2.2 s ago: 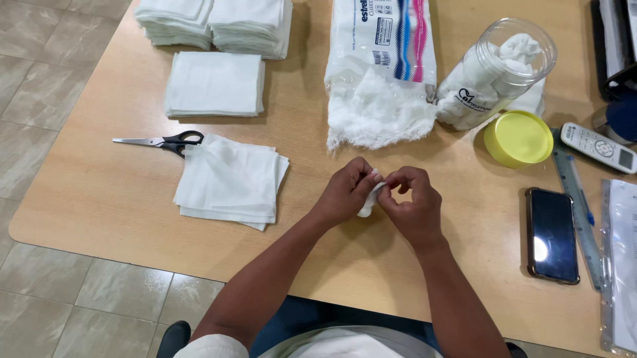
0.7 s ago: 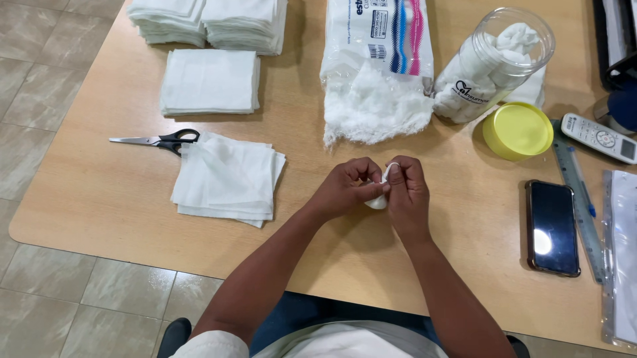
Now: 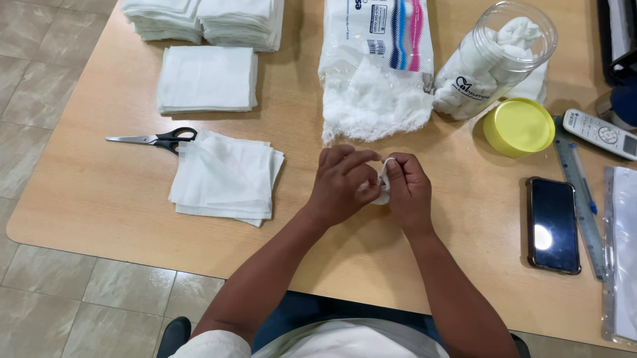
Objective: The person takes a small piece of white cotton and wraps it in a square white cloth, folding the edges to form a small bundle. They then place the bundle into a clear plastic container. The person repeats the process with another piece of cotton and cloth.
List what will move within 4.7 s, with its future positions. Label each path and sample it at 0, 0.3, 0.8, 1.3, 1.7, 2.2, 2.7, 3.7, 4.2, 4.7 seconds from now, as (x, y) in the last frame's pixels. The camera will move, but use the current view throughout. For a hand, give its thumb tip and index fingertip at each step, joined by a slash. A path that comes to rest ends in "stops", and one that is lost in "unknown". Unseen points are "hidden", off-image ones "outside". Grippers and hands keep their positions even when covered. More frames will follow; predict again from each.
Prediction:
small white cloth-wrapped cotton bundle: (382, 189) (382, 183) (374, 177) (375, 161) (358, 171) (372, 166) (369, 161) (366, 158) (368, 178) (363, 162)
left hand: (373, 176)/(370, 179) (379, 176)/(372, 182) (369, 180)/(360, 178) (373, 167)/(366, 154) (347, 149)/(342, 131) (360, 165)/(365, 153) (371, 167)/(371, 146) (358, 164)/(362, 144) (372, 181)/(374, 167) (361, 162)/(365, 146)
right hand: (395, 159)/(385, 163) (393, 161)/(385, 156) (384, 180)/(389, 162) (383, 169)/(384, 168) (378, 175)/(383, 185) (387, 161)/(387, 167) (380, 170)/(374, 178) (365, 182)/(363, 189) (383, 167)/(385, 164) (379, 175)/(395, 164)

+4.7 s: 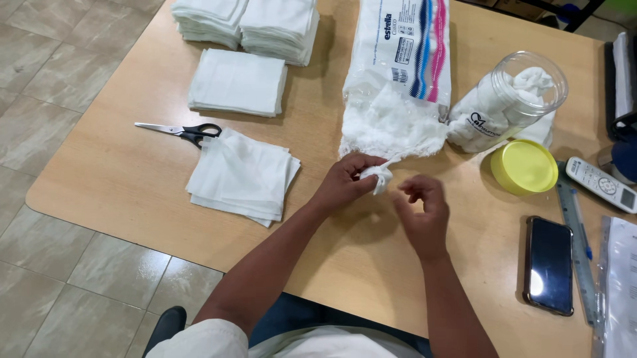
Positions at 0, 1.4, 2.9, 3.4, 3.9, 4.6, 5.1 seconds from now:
small white cloth-wrapped cotton bundle: (377, 178) (371, 185) (393, 209) (387, 214) (388, 208) (389, 183) (394, 180)
left hand: (376, 177)/(381, 163) (377, 177)/(375, 171) (393, 195)/(392, 189) (384, 196)/(383, 194) (389, 196)/(392, 193) (386, 190)/(384, 189) (387, 185)/(386, 185)
right hand: (392, 191)/(409, 183) (384, 187)/(380, 187) (395, 188)/(397, 187) stops

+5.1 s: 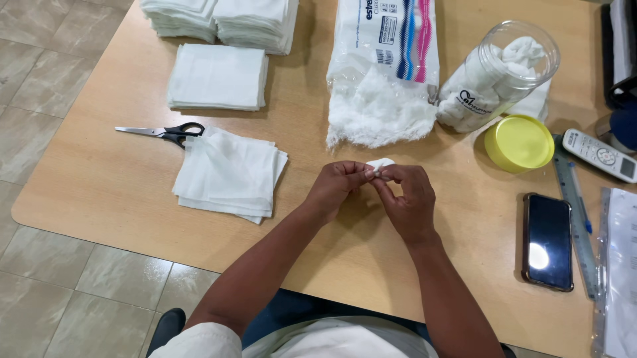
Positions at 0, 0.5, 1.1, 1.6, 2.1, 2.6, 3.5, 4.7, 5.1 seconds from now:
small white cloth-wrapped cotton bundle: (380, 167) (361, 176) (376, 171) (371, 163) (375, 159) (378, 168) (389, 176) (381, 171) (384, 178)
left hand: (373, 173)/(373, 173) (357, 153)/(352, 160) (369, 166)/(370, 154) (375, 178)/(367, 145) (373, 173)/(355, 146) (373, 177)/(367, 152) (373, 185)/(375, 166) (372, 178)/(367, 165) (374, 180)/(373, 169)
right hand: (375, 175)/(384, 178) (372, 176)/(385, 192) (392, 169)/(392, 167) (378, 175)/(386, 160) (380, 173)/(390, 171) (383, 186)/(399, 162) (388, 190)/(409, 176) (394, 184)/(400, 176) (389, 186)/(393, 182)

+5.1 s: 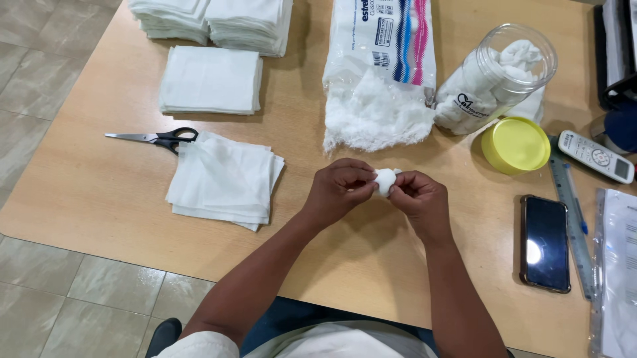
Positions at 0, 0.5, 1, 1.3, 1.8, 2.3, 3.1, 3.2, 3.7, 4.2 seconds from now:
small white cloth-wrapped cotton bundle: (385, 182) (384, 173) (375, 172) (378, 179) (379, 178) (384, 175) (385, 171) (379, 169) (382, 179) (380, 180)
left hand: (375, 185)/(374, 174) (373, 177)/(367, 163) (374, 177)/(371, 158) (376, 188)/(374, 169) (374, 181)/(373, 169) (378, 193)/(375, 163) (377, 179)/(368, 162) (383, 186)/(372, 160) (382, 197)/(379, 166) (386, 203)/(382, 163)
right hand: (390, 190)/(394, 186) (397, 178)/(402, 175) (389, 184)/(393, 182) (387, 187)/(394, 181) (393, 180)/(395, 180) (399, 181)/(402, 173) (398, 178)/(403, 177) (390, 180)/(395, 179) (393, 187)/(399, 179) (392, 188)/(400, 183)

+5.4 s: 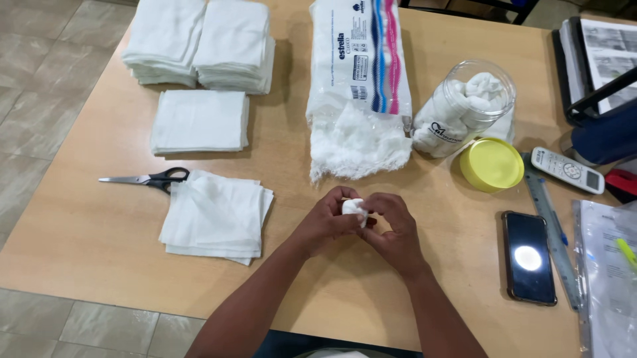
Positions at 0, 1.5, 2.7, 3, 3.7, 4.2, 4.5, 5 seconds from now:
small white cloth-wrapped cotton bundle: (354, 211) (472, 69) (465, 63) hidden hidden hidden hidden hidden
left hand: (367, 219)/(362, 198) (354, 209)/(360, 203) (359, 216)/(362, 209) (360, 217)/(362, 208) (359, 222)/(362, 212) (289, 212)/(287, 202) (202, 247)/(196, 230) (199, 245)/(158, 214)
right hand: (352, 225)/(362, 204) (490, 65)/(478, 68) (460, 85)/(476, 45) (428, 104)/(455, 63) (437, 101)/(462, 56) (310, 197)/(303, 192) (247, 239)/(243, 216) (248, 188)/(247, 191)

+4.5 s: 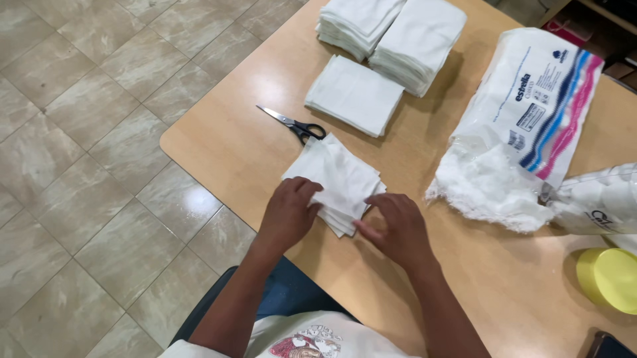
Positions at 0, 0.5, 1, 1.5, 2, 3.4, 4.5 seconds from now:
square white gauze cloth: (336, 183) (346, 182) (398, 268) (430, 285) (419, 271) (431, 275) (431, 275)
left hand: (318, 206)/(321, 190) (327, 207)/(311, 166) (402, 252)/(395, 255) (409, 280)/(410, 277) (409, 219)/(415, 206) (481, 265)/(496, 235) (485, 265)/(490, 227)
right hand: (358, 221)/(366, 201) (390, 182)/(385, 183) (426, 259)/(425, 256) (467, 281)/(470, 281) (486, 267)/(507, 265) (515, 224)/(510, 208) (523, 197)/(520, 195)

